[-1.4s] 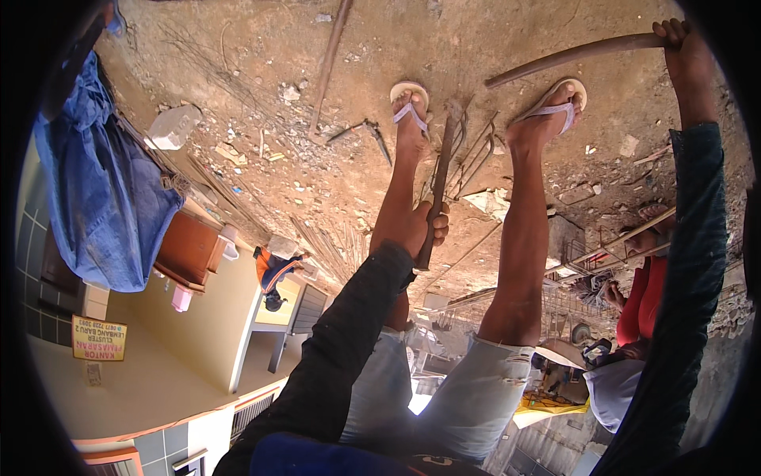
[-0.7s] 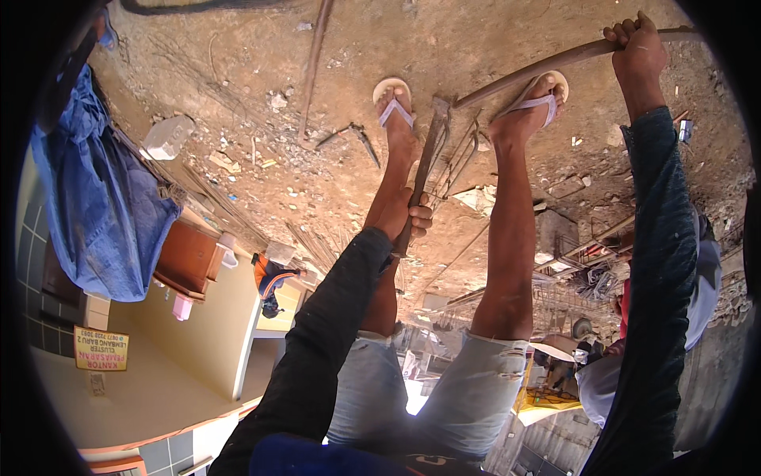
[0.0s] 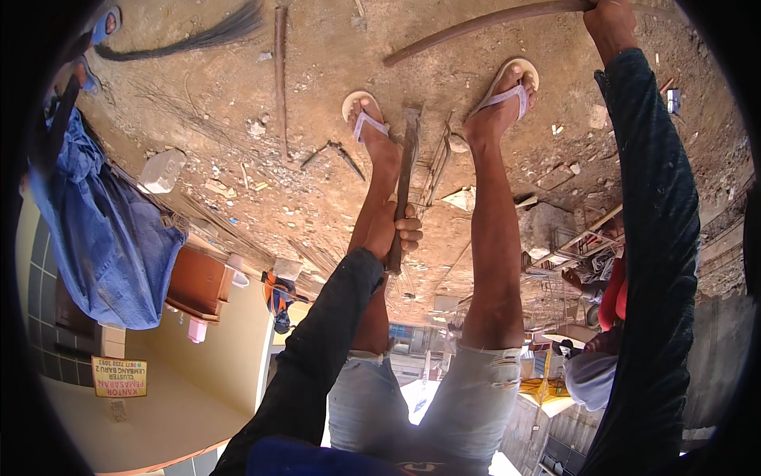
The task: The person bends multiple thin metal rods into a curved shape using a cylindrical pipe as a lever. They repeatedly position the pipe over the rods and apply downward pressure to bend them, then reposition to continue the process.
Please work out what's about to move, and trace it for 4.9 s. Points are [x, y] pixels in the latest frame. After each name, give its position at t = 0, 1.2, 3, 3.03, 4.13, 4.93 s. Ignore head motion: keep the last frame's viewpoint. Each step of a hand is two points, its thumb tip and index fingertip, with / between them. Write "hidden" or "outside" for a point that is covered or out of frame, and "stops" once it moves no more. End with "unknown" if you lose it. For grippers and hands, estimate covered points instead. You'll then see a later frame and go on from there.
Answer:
long rusty metal pipe: [529, 11] [502, 16] [472, 36] [472, 35] outside [474, 1]
rebar cage of thin rods: [433, 176] [432, 172] [438, 159] stops
left hand: [397, 197]/[409, 214] [388, 179]/[398, 193] [399, 175]/[411, 190] [399, 175]/[411, 190] [402, 173]/[410, 182] [408, 173]/[417, 175]
right hand: outside [445, 147]/[449, 148] outside outside unknown

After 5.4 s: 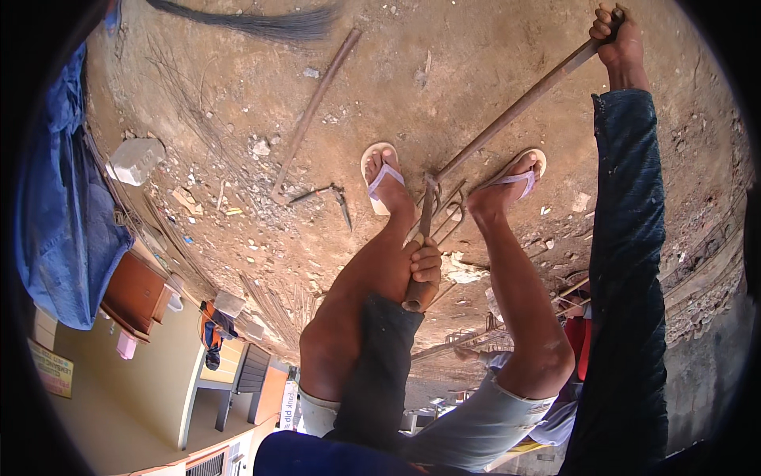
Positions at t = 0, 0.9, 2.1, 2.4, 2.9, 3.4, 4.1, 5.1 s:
long rusty metal pipe: [523, 102] [511, 279] [517, 267] [490, 289] [436, 306] [449, 310] [430, 296] [494, 330]
left hand: [413, 242]/[427, 241] [422, 244]/[429, 246] [432, 241]/[438, 254] [433, 241]/[438, 255] [421, 235]/[423, 246] [436, 222]/[433, 236] [417, 223]/[416, 236] [417, 242]/[421, 255]
right hand: [615, 8]/[617, 18] [602, 414]/[566, 417] [555, 346]/[562, 367] [506, 380]/[512, 394] [415, 383]/[418, 393] [439, 369]/[444, 376] [409, 363]/[412, 367] [477, 402]/[476, 412]

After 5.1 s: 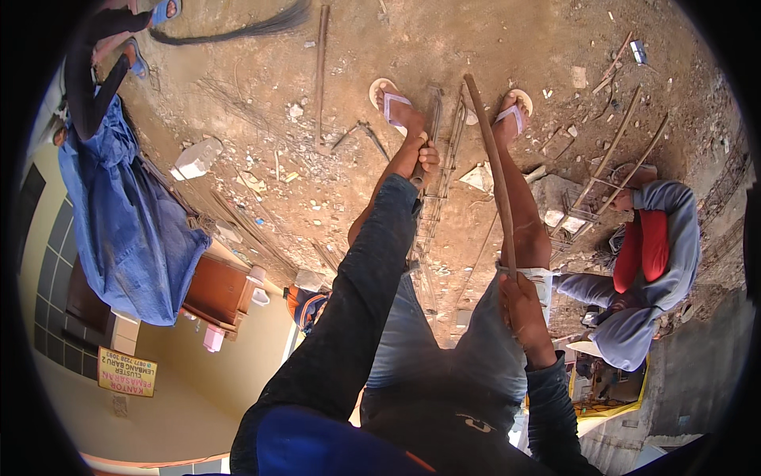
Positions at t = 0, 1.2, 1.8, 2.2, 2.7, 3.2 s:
long rusty metal pipe: [499, 184] [498, 198] [501, 182] [503, 54] stops
short metal rebar bending tool: [429, 137] [405, 134] [459, 150] [451, 155] stops
rebar cage of thin rods: [440, 184] [440, 184] [440, 184] [440, 184] [438, 154] [436, 147]
left hand: [423, 135]/[429, 144] [404, 131]/[409, 140] [461, 196]/[451, 199] [455, 199]/[448, 204] [460, 203]/[451, 207] [454, 181]/[455, 188]
right hand: [504, 272]/[506, 286] [499, 264]/[503, 271] [498, 258]/[502, 267] [479, 126]/[480, 123] [473, 119]/[472, 121] [476, 118]/[473, 120]

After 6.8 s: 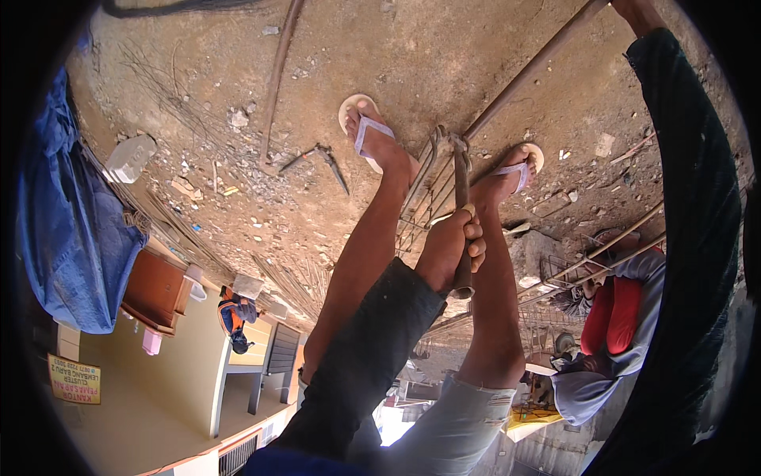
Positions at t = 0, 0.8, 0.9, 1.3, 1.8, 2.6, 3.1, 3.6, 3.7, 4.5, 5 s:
long rusty metal pipe: [541, 58] [549, 49] [548, 52] [569, 63] [558, 267] [561, 248] [555, 241] [528, 265] [516, 274] [475, 286] [443, 258]
short metal rebar bending tool: [463, 208] [459, 206] [450, 202] [458, 206] [465, 212] [469, 192] [466, 192] [468, 214] [468, 215] [460, 192] [442, 202]
left hand: [470, 210]/[472, 220] [457, 207]/[466, 212] [447, 202]/[453, 207] [465, 212]/[466, 220] [465, 209]/[469, 219] [475, 184]/[470, 194] [471, 199]/[469, 212] [476, 217]/[477, 225] [476, 218]/[475, 226] [464, 186]/[456, 198] [438, 202]/[440, 209]

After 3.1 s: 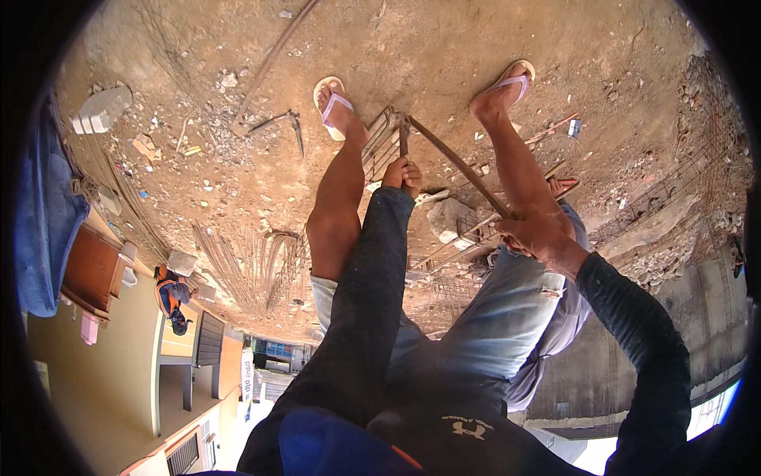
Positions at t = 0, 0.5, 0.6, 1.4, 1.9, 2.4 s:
long rusty metal pipe: [464, 169] [448, 197] [439, 208] [408, 221] [379, 207] [470, 231]
short metal rebar bending tool: [403, 152] [404, 165] [405, 165] [399, 152] [386, 158] [384, 164]
left hand: [406, 158]/[405, 166] [410, 168]/[410, 173] [410, 168]/[410, 173] [402, 148]/[396, 155] [382, 157]/[384, 162] [381, 164]/[383, 171]
right hand: [499, 226]/[509, 239] [470, 271]/[479, 283] [446, 282]/[455, 291] [394, 276]/[400, 279] [354, 281]/[360, 276] [469, 291]/[471, 304]

